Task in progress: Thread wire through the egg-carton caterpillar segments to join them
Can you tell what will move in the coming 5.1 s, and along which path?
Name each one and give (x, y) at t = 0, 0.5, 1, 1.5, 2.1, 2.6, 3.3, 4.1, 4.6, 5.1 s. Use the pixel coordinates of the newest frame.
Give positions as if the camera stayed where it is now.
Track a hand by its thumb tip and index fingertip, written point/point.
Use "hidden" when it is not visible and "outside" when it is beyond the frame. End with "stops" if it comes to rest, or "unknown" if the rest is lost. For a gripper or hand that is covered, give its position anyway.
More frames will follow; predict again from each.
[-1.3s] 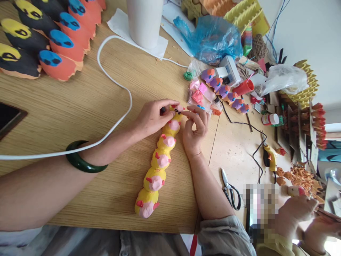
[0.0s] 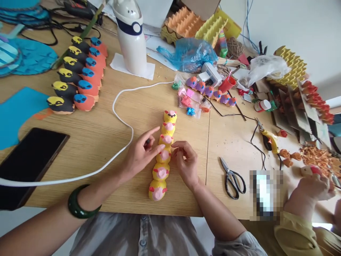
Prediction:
yellow and pink egg-carton caterpillar: (164, 154) (164, 143) (162, 138) stops
left hand: (164, 142)/(161, 127) (166, 136)/(165, 123) (164, 136)/(170, 123) (177, 144)/(178, 128) (181, 149)/(178, 154) (180, 147)/(178, 154) (179, 150)/(180, 147) (175, 149)/(181, 146) stops
right hand: (179, 150)/(172, 148) (176, 148)/(169, 141) (179, 148)/(176, 139) (172, 151)/(174, 146) (179, 151)/(176, 143) (180, 150)/(180, 149) (181, 149)/(178, 150) (179, 148)/(177, 154) (178, 149)/(175, 151) (177, 148)/(175, 150)

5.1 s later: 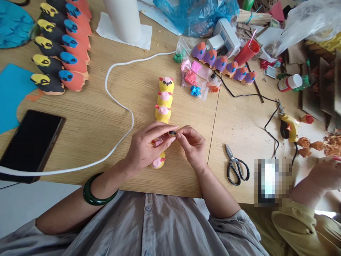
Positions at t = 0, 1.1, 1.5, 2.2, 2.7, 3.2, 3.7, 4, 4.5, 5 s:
small black clay piece: (173, 133) hidden hidden hidden hidden (144, 111) hidden hidden hidden (177, 124)
left hand: (172, 135)/(179, 130) (152, 116)/(157, 113) (152, 116)/(157, 114) (153, 112)/(150, 116) (151, 105)/(155, 107) (148, 114)/(148, 111) (155, 109)/(159, 106) (179, 124)/(185, 117) (176, 128)/(179, 125) (173, 125)/(178, 126)
right hand: (176, 134)/(174, 136) (191, 122)/(186, 131) (194, 120)/(189, 130) (191, 119)/(191, 123) (198, 112)/(196, 122) (193, 113)/(193, 120) (191, 116)/(189, 122) (188, 113)/(186, 125) (181, 122)/(179, 132) (181, 123)/(178, 128)

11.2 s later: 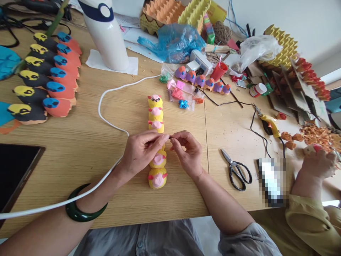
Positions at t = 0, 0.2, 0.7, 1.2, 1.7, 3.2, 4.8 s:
left hand: (167, 136)/(167, 146) (168, 136)/(168, 143) (169, 135)/(164, 148) (172, 137)/(167, 148) (171, 137)/(169, 143) (168, 139)/(174, 137) unknown
right hand: (171, 139)/(171, 140) (170, 140)/(169, 141) (169, 142)/(169, 137) (170, 141)/(169, 138) (170, 142)/(168, 137) (173, 137)/(174, 139) (164, 111)/(168, 115)

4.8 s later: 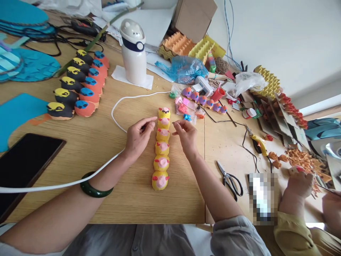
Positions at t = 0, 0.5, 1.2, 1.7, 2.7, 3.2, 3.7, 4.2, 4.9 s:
right hand: (173, 122)/(174, 125) (171, 120)/(172, 124) (167, 120)/(170, 123) (166, 118)/(170, 122) (173, 128)/(166, 122) (177, 133)/(172, 126) (174, 131)/(167, 122) (174, 150)/(169, 143) (176, 151)/(174, 145)

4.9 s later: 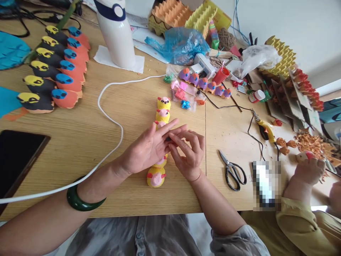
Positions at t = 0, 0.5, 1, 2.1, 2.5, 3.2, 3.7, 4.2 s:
small black clay piece: hidden (176, 140) (176, 139) hidden hidden hidden (159, 126) hidden
left hand: (159, 117)/(185, 121) (177, 138)/(174, 142) (177, 140)/(176, 142) (178, 137)/(173, 145) (179, 138)/(174, 144) (177, 138)/(172, 143) (165, 128)/(168, 127) (166, 129)/(170, 131)
right hand: (172, 142)/(168, 136) (177, 143)/(175, 139) (177, 142)/(176, 139) (176, 142)/(174, 139) (175, 143)/(174, 139) (176, 142)/(174, 143) (182, 137)/(179, 142) (185, 133)/(182, 140)

